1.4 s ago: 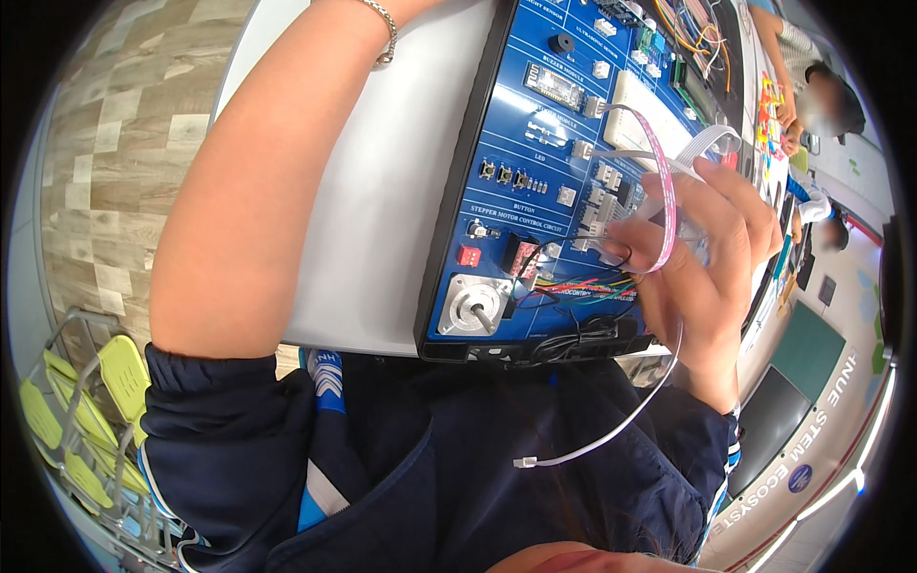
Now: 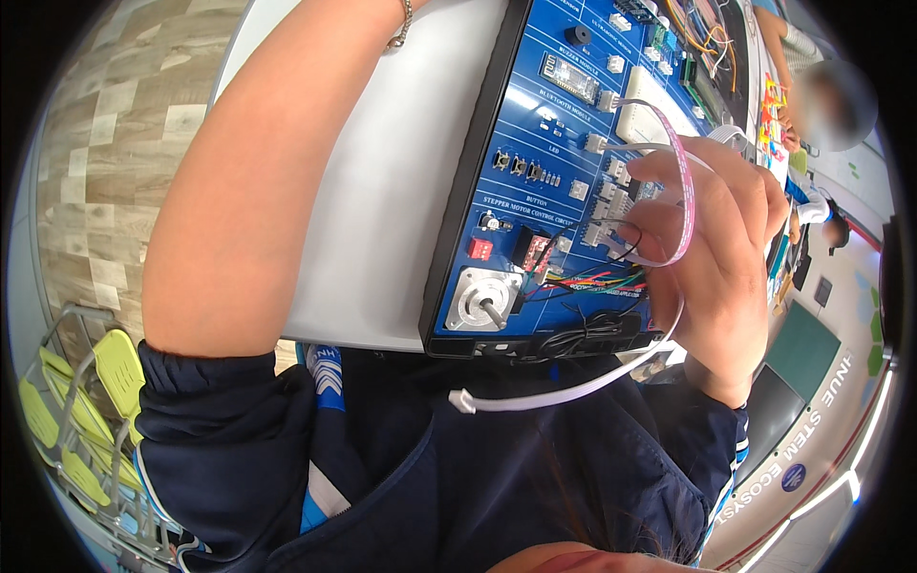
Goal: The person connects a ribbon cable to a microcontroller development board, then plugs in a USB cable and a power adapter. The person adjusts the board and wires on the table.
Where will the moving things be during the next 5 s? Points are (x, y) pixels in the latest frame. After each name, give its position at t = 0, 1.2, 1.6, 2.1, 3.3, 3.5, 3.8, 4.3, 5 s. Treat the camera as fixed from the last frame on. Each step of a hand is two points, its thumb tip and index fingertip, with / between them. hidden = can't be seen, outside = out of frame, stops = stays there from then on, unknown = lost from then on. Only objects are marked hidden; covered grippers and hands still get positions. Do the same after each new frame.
white flat ribbon cable: (665, 338) (642, 295) (643, 261) (699, 353) (702, 271) (680, 222) (708, 250) (704, 238) (670, 230)
right hand: (648, 239)/(649, 215) (640, 218)/(639, 209) (635, 221)/(634, 207) (656, 361)/(675, 364) (621, 352)/(652, 298) (647, 291)/(661, 278) (630, 302)/(641, 287) (588, 253)/(595, 246) (578, 269)/(588, 257)

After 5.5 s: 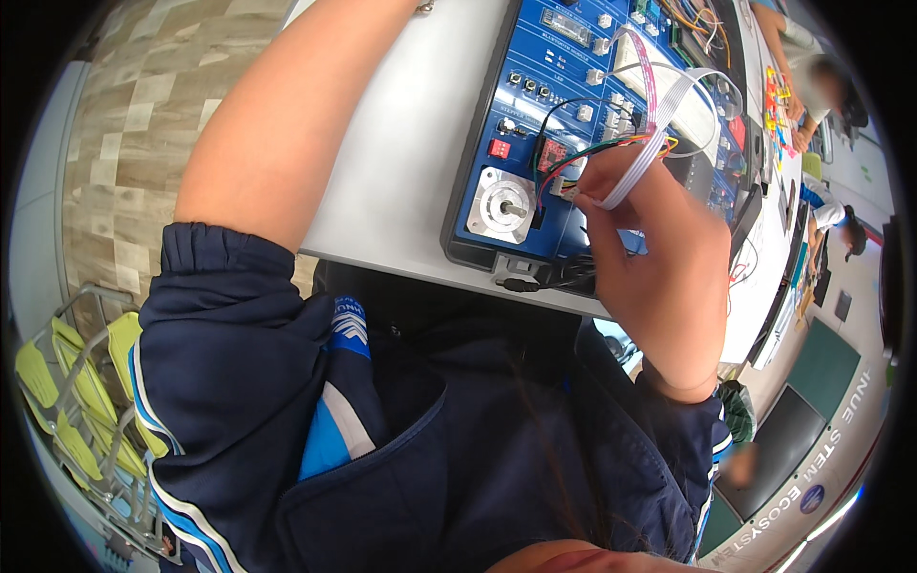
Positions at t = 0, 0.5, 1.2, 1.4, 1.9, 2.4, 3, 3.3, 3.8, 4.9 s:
white flat ribbon cable: (655, 142) (652, 142) (605, 163) stops
right hand: (597, 200)/(597, 180) (587, 195)/(590, 178) (750, 94)/(744, 90) (704, 50)/(705, 60) (765, 99)/(751, 85) (758, 145)/(744, 124) (751, 139)/(739, 125) stops

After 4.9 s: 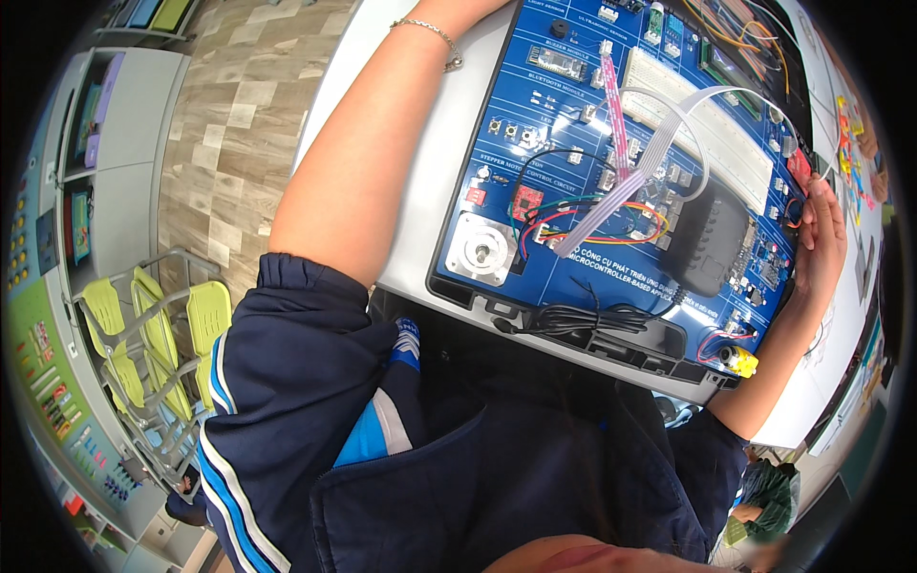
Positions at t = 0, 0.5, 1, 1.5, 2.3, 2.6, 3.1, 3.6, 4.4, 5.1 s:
right hand: (817, 185)/(809, 171) (811, 184)/(809, 164) (817, 183)/(808, 161) (811, 177)/(807, 178) (806, 168)/(799, 156) (807, 170)/(801, 157) (806, 170)/(801, 155) (809, 178)/(802, 155) (811, 186)/(808, 164) (817, 189)/(807, 170)

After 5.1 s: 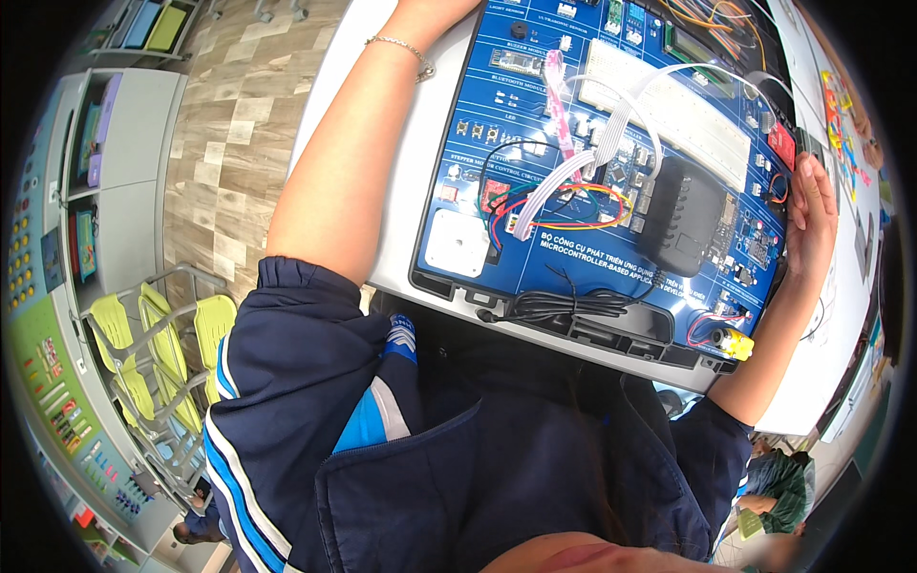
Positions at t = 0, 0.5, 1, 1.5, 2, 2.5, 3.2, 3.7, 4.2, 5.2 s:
right hand: (805, 165)/(794, 147) (806, 165)/(797, 151) (813, 162)/(800, 149) (829, 176)/(821, 159) (801, 146)/(801, 148) (799, 146)/(796, 146) (804, 148)/(801, 146) (802, 146)/(798, 145) (805, 143)/(797, 142) (798, 138)/(797, 153)

